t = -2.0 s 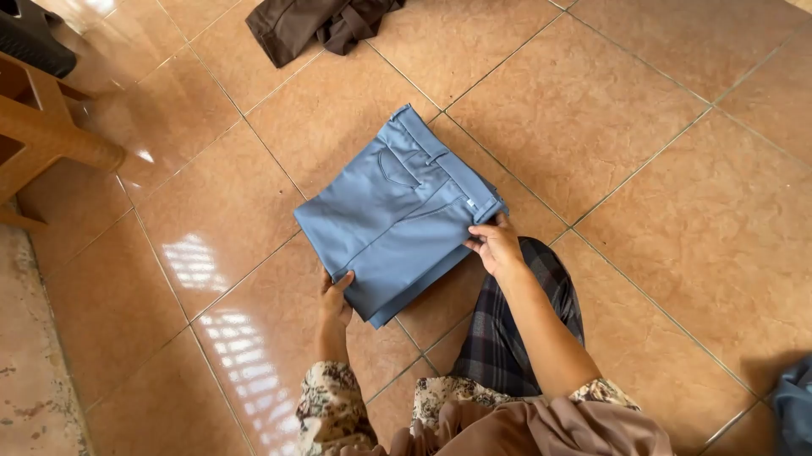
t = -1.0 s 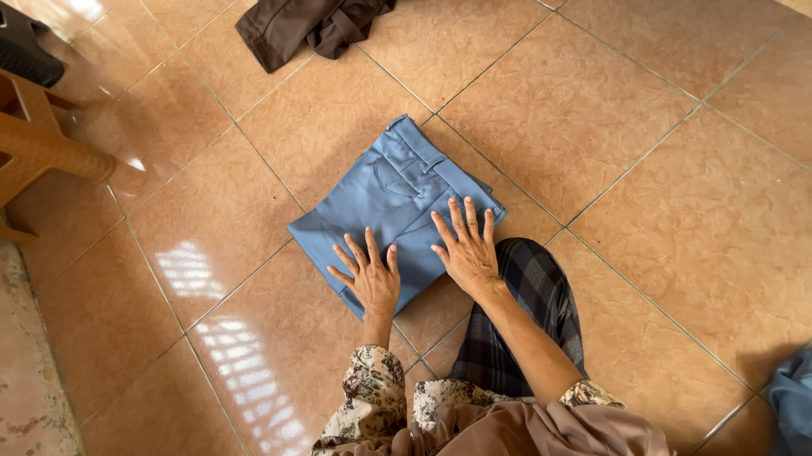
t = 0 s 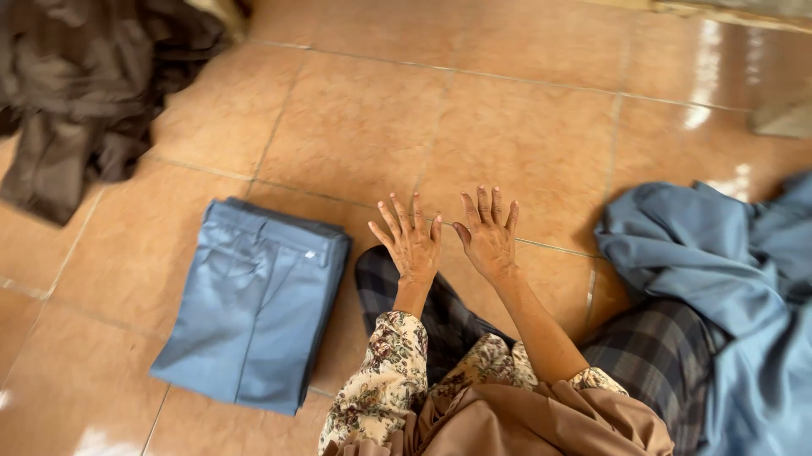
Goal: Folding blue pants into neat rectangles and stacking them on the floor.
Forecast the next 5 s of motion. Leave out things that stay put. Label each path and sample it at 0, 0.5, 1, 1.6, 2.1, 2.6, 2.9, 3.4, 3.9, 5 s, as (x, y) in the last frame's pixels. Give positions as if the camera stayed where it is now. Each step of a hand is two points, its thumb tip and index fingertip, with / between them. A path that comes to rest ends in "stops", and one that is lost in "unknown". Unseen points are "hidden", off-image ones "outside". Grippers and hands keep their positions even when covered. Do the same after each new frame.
blue pants: hidden (785, 412) (785, 412) outside (769, 384) (783, 386) (766, 366) (732, 357) (781, 276) (509, 230)
left hand: (438, 216)/(415, 192) (632, 258)/(623, 225) (787, 380)/(784, 344) (778, 345)/(791, 315) (700, 288)/(709, 271) (806, 294)/(802, 283) (730, 272)/(727, 251) (646, 214)/(677, 191) (664, 91)/(685, 66) (339, 227)/(339, 226)
right hand: (454, 225)/(463, 193) (632, 268)/(667, 247) (802, 383)/outside (792, 393)/(797, 371) outside outside (747, 280)/(756, 268) (714, 346)/(737, 335) outside (485, 254)/(486, 242)

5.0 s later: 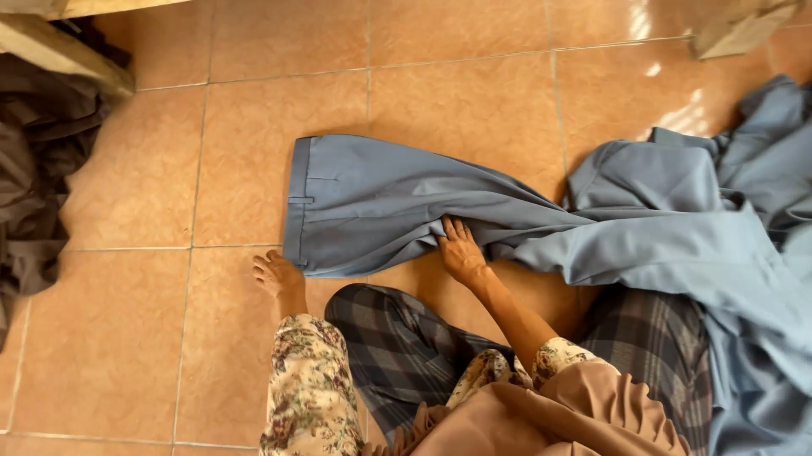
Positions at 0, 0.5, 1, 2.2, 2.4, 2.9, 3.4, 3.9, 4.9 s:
blue pants: (463, 209) (424, 204) (370, 220) (348, 215) (349, 206) (357, 209) (355, 208) (357, 200) (353, 215)
left hand: (281, 254)/(281, 254) (377, 224)/(377, 235) (269, 260)/(269, 264) (289, 255)/(302, 237) (274, 238)/(285, 217) (270, 259)/(277, 241) (392, 257)/(387, 240) (344, 227)/(342, 221) (366, 265)/(366, 245)
right hand: (443, 246)/(441, 233) (415, 247)/(417, 249) (439, 277)/(428, 256) (521, 221)/(510, 208) (538, 204)/(533, 191) (550, 273)/(534, 255) (554, 215)/(570, 209) (545, 152)/(554, 144) (524, 234)/(540, 228)

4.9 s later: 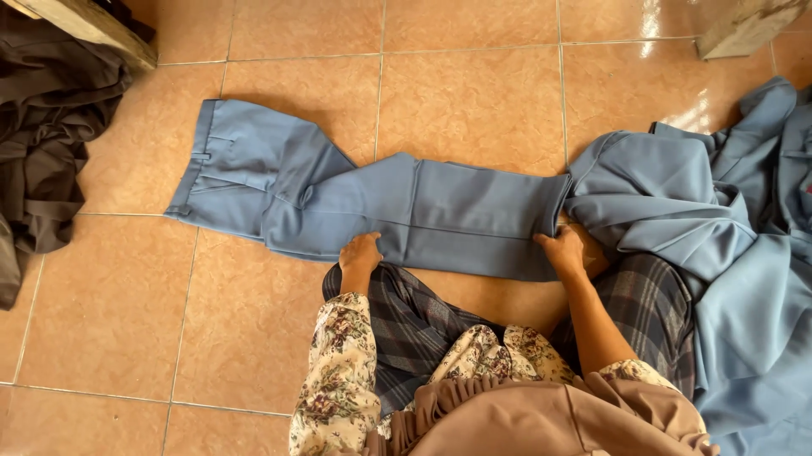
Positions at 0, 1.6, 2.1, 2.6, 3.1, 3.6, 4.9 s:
blue pants: (368, 205) (379, 205) (378, 207) (383, 203) (473, 200) (462, 220) (379, 230)
left hand: (377, 255)/(378, 236) (466, 291)/(494, 279) (382, 235)/(379, 214) (398, 256)/(389, 232) (527, 280)/(518, 271) (522, 318)/(512, 327) (396, 212)/(368, 207)
right hand: (537, 235)/(553, 230) (500, 205)/(502, 198) (521, 250)/(537, 236) (530, 230)/(532, 214) (519, 184)/(531, 150) (473, 256)/(480, 224) (464, 286)/(462, 280)

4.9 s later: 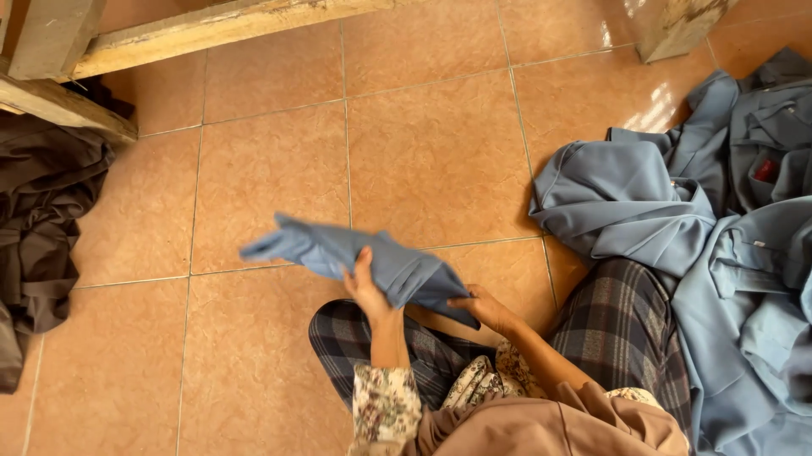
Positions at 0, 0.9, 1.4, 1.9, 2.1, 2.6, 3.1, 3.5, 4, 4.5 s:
blue pants: (362, 263) (433, 236) (426, 260) (201, 359) (220, 361) stops
left hand: (367, 246)/(343, 244) (439, 277)/(427, 274) (368, 286)/(361, 279) (170, 451)/outside outside (228, 394)/(182, 403) (280, 294)/(241, 293) (352, 246)/(319, 234) (476, 212)/(452, 190) (638, 263)/(625, 229)
right hand: (450, 306)/(448, 301) (481, 265)/(487, 263) (478, 199)/(481, 198) (250, 280)/(260, 257) (288, 298)/(295, 277) (250, 352)/(232, 326) (298, 295)/(287, 263) (375, 250)/(372, 218) (496, 225)/(507, 191) (703, 262)/(710, 248)

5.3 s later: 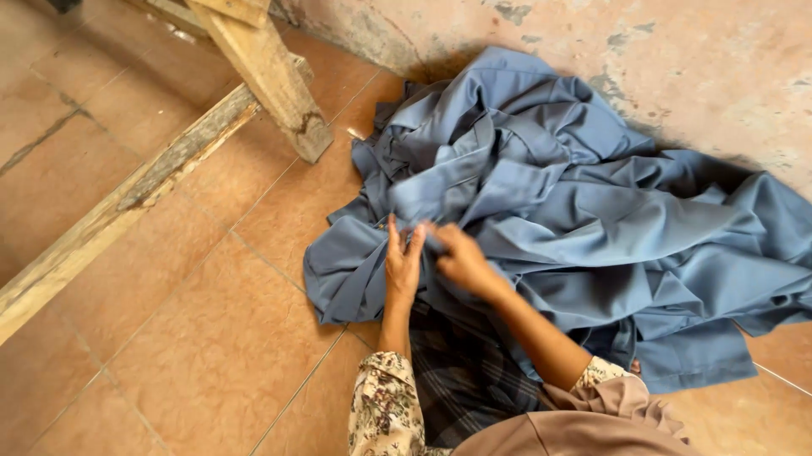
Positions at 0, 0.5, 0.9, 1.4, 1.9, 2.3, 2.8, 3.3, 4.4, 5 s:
blue pants: (558, 234) (523, 265) (482, 280) (470, 273) (450, 285) (440, 294) (388, 317) (319, 375) (227, 438) (205, 450)
left hand: (419, 228)/(394, 218) (337, 291)/(338, 309) (315, 312)/(307, 310) (323, 313)/(319, 312) (281, 343)/(291, 338) (266, 337)/(254, 350) outside outside outside outside/(223, 449)
right hand: (444, 263)/(426, 230) (447, 241)/(476, 201) (384, 211)/(388, 196) (329, 283)/(335, 273) (312, 361)/(299, 328) (326, 373)/(307, 348) (331, 412)/(286, 394) outside (329, 444)/(299, 423) (363, 338)/(361, 303)

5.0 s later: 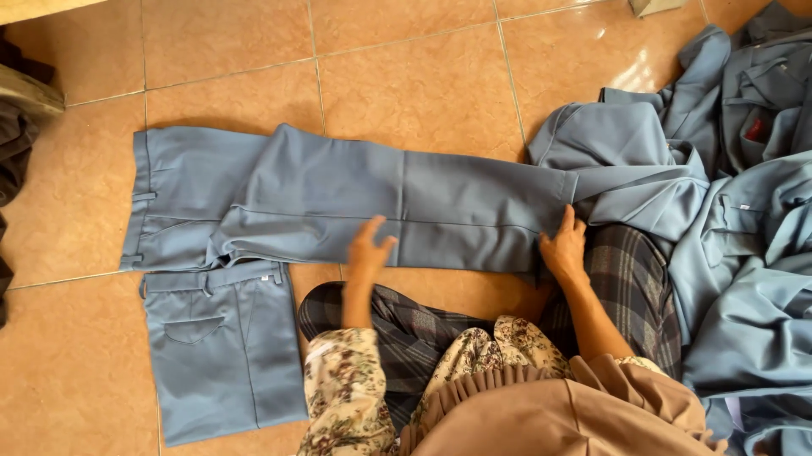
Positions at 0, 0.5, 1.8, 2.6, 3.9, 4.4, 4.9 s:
blue pants: (355, 205) (354, 202) (353, 194) (345, 192) (361, 188) (367, 188) (366, 198)
left hand: (387, 239)/(375, 218) (392, 254)/(391, 251) (385, 259)/(379, 236) (346, 236)/(351, 232) (379, 243)/(381, 236) (418, 252)/(407, 215) (506, 281)/(498, 248)
right hand: (541, 235)/(568, 205) (537, 176)/(544, 170) (524, 160)/(533, 149) (516, 193)/(520, 186) (554, 174)/(577, 143) (572, 148)/(580, 146) (499, 134)/(513, 116)

